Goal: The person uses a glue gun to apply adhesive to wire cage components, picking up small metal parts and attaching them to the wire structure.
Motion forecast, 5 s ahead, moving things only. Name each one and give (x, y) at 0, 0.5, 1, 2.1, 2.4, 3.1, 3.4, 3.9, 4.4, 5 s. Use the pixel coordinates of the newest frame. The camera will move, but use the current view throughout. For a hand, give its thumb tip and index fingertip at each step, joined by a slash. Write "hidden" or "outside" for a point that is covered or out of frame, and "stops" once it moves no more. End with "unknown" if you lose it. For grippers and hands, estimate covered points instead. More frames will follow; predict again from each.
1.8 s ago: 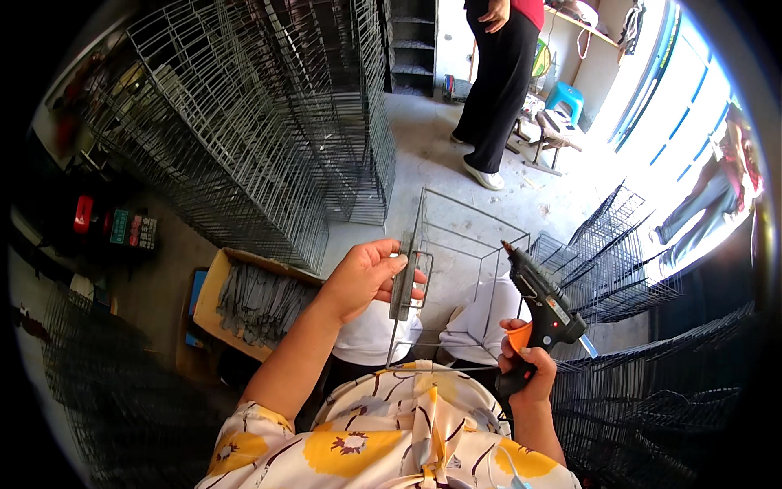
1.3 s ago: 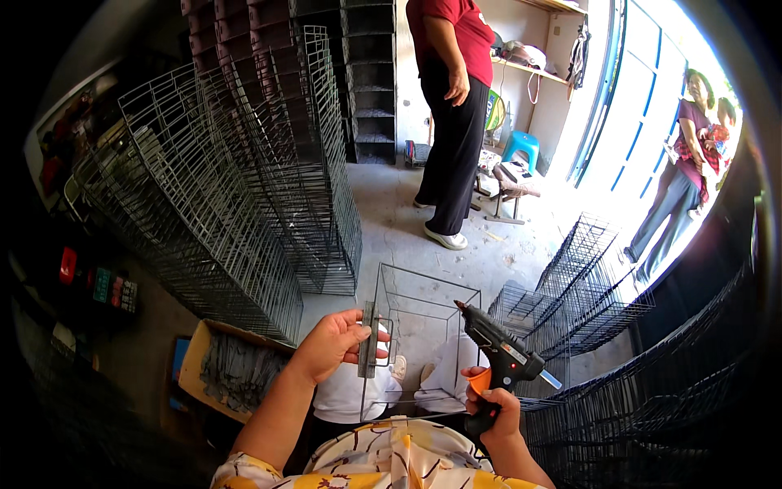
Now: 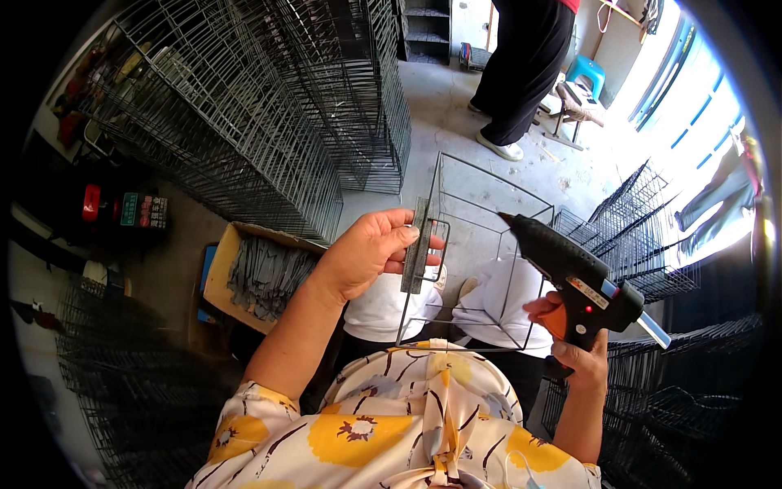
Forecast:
black hot glue gun: (577, 281) (535, 267) (524, 270) (526, 255) (527, 254) (555, 216) (489, 158) (400, 146) (400, 151) (411, 147)
flat gray strip: (417, 248) (419, 246) (417, 246) (420, 249) (420, 248) (425, 251) (422, 247) (426, 256) (426, 250) (435, 248)
left hand: (417, 230)/(434, 230) (418, 227)/(434, 229) (421, 227)/(439, 232) (420, 229)/(440, 232) (421, 230)/(440, 232) (424, 233)/(443, 233) (421, 240)/(441, 234) (427, 256)/(445, 244) (437, 264)/(440, 251) (423, 239)/(444, 234)
right hand: (556, 348)/(558, 290) (529, 325)/(525, 281) (520, 326)/(513, 288) (533, 314)/(518, 279) (532, 316)/(520, 279) (580, 269)/(564, 224) (497, 239)/(480, 217) (443, 229)/(435, 211) (442, 220)/(439, 210) (435, 220)/(435, 210)

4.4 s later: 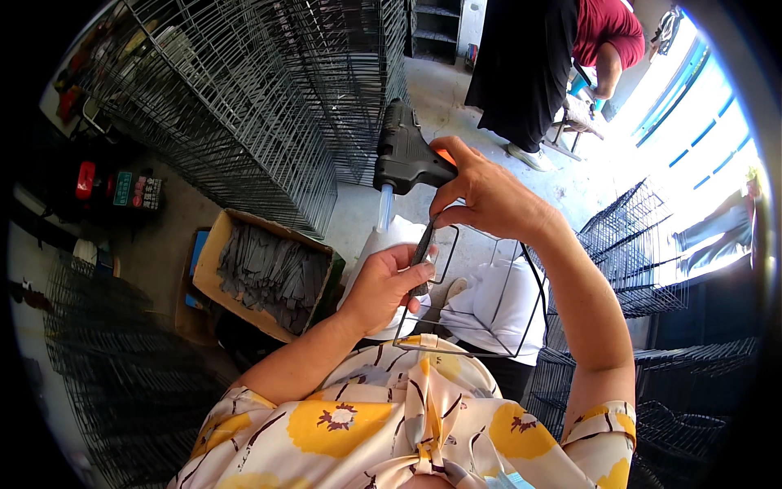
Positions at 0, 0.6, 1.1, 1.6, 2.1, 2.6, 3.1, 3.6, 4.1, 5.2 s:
black hot glue gun: (404, 152) (416, 149) (480, 146) (525, 270) (505, 299) (498, 318) (510, 275) (503, 317) (540, 276) (424, 144)
wire basket frame: (477, 271) (483, 271) (479, 259) (478, 253) stops
flat gray strip: (423, 253) (431, 251) (419, 243) (420, 247) (420, 249) (420, 248) (420, 247) (420, 246) (423, 243) (425, 236)
left hand: (432, 268)/(436, 254) (420, 241)/(441, 238) (411, 271)/(424, 281) (350, 209)/(448, 213) (350, 235)/(433, 219) unknown
right hand: (440, 224)/(438, 214) (434, 224)/(434, 214) (463, 220)/(459, 191) (520, 327)/(515, 283) (488, 352)/(491, 313) (487, 373)/(493, 332) (492, 326)/(499, 285) (490, 369)/(494, 331) (536, 337)/(530, 289) (447, 214)/(437, 201)

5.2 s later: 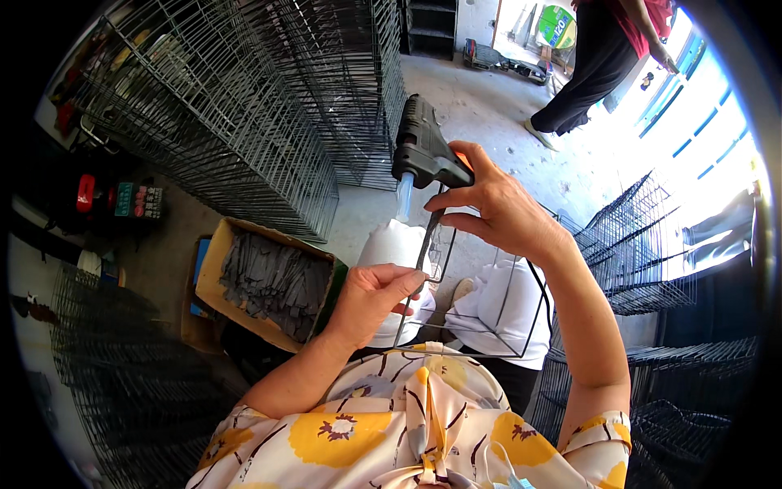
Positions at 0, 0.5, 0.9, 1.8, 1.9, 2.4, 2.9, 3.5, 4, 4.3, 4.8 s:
black hot glue gun: (423, 147) (413, 145) (500, 137) (579, 290) (574, 293) (573, 290) (575, 289) (570, 285) (577, 276) (574, 278) (569, 275)
flat gray strip: (426, 244) (423, 242) (423, 237) (423, 243) (425, 244) (435, 252) (452, 242) (464, 241) (471, 236) (476, 232) (462, 242)
left hand: (416, 278)/(423, 283) (421, 266)/(404, 278) (419, 261)/(422, 268) (416, 207)/(447, 228) (419, 213)/(448, 229) (432, 219)/(440, 233) (444, 215)/(458, 224) (457, 213)/(466, 222) (465, 211)/(472, 222) (470, 208)/(476, 218) (461, 223)/(466, 230)
right hand: (449, 220)/(438, 208) (445, 225)/(430, 211) (498, 246)/(484, 204) (549, 350)/(556, 296) (548, 352)/(552, 301) (550, 347)/(553, 303) (560, 337)/(559, 295) (569, 325)/(562, 302) (574, 321)/(587, 302) (570, 318)/(579, 296) (564, 325)/(570, 299)

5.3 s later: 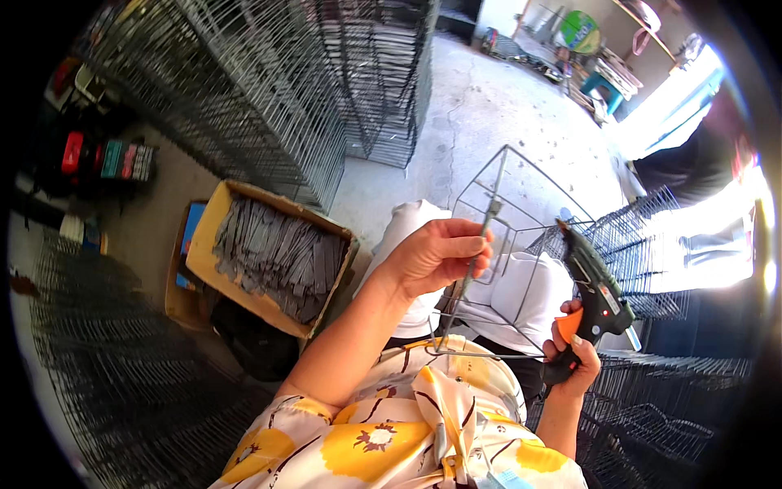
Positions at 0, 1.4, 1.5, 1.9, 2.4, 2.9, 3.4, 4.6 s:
black hot glue gun: (593, 291) (578, 287) (577, 288) (579, 289) (626, 298) (615, 330) (595, 353) (581, 335)
wire basket frame: (513, 251) (506, 248) (504, 246) (520, 251) (515, 220) (460, 165) (481, 178) (481, 178)
flat gray strip: (479, 244) (449, 230) (447, 230) (465, 241) (490, 196) hidden hidden (449, 209)
left hand: (478, 238)/(490, 236) (472, 200)/(462, 224) (475, 195)/(463, 221) (485, 194)/(489, 224) (506, 207)/(506, 212) (447, 218)/(450, 213) (496, 228)/(492, 228) (452, 283)/(449, 276)
right hand: (578, 341)/(574, 303) (557, 341)/(554, 302) (556, 341)/(552, 302) (565, 343)/(557, 299) (612, 343)/(605, 302) (590, 342)/(598, 328) (576, 363)/(586, 356) (559, 339)/(568, 337)

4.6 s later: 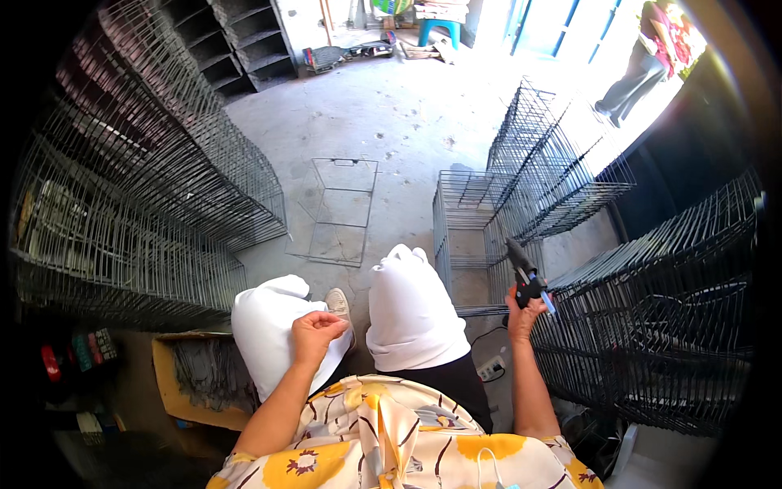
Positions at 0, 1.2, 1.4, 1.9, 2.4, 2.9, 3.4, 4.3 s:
black hot glue gun: (527, 279) (539, 291) (534, 293) (532, 287) (566, 251) (561, 244) (615, 247) (434, 129)
wire basket frame: (474, 235) (474, 235) (474, 235) (473, 229) (472, 218) (472, 211) (448, 196) (319, 279)
left hand: (344, 325)/(339, 320) (390, 247)/(393, 235) (435, 245)/(453, 234) (434, 251)/(444, 250) (434, 232)/(438, 225) (432, 230)/(437, 216) (368, 248)/(387, 225) (292, 296)/(303, 273)
right hand: (506, 298)/(515, 289) (520, 309)/(548, 296) (516, 309)/(538, 296) (514, 308)/(530, 293) (550, 271)/(552, 265) (551, 275)/(553, 271) (572, 287)/(588, 261) (431, 243)/(421, 159)

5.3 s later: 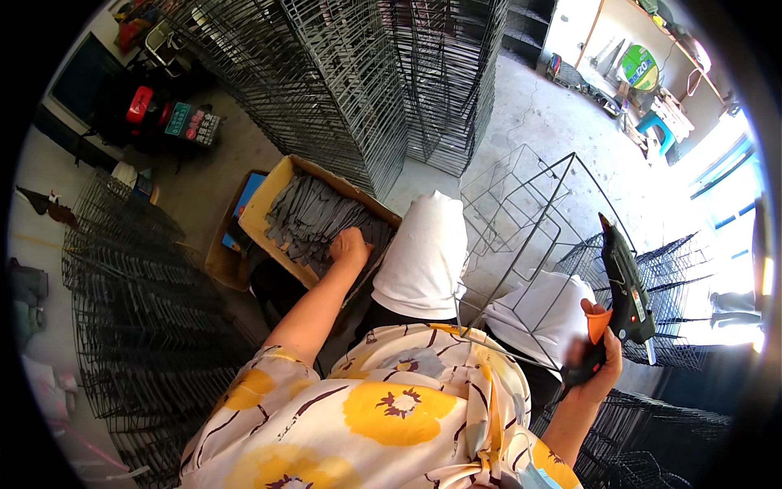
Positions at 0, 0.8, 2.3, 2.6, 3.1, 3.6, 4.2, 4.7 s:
black hot glue gun: (623, 296) (605, 292) (590, 302) (585, 290) (572, 312) (577, 307) (589, 288) (573, 319)
flat gray strip: hidden (383, 217) (498, 245) stops
left hand: (371, 247)/(357, 242) (388, 205)/(391, 205) (502, 230)/(515, 231) (505, 228)/(520, 232) (502, 229)/(509, 224) (505, 234)/(520, 236) stops
right hand: (613, 330)/(598, 306) (588, 329)/(582, 306) (568, 347)/(580, 308) (568, 337)/(576, 301) (560, 356)/(564, 329) (564, 354)/(571, 320) (574, 336)/(585, 298) (565, 367)/(570, 324)

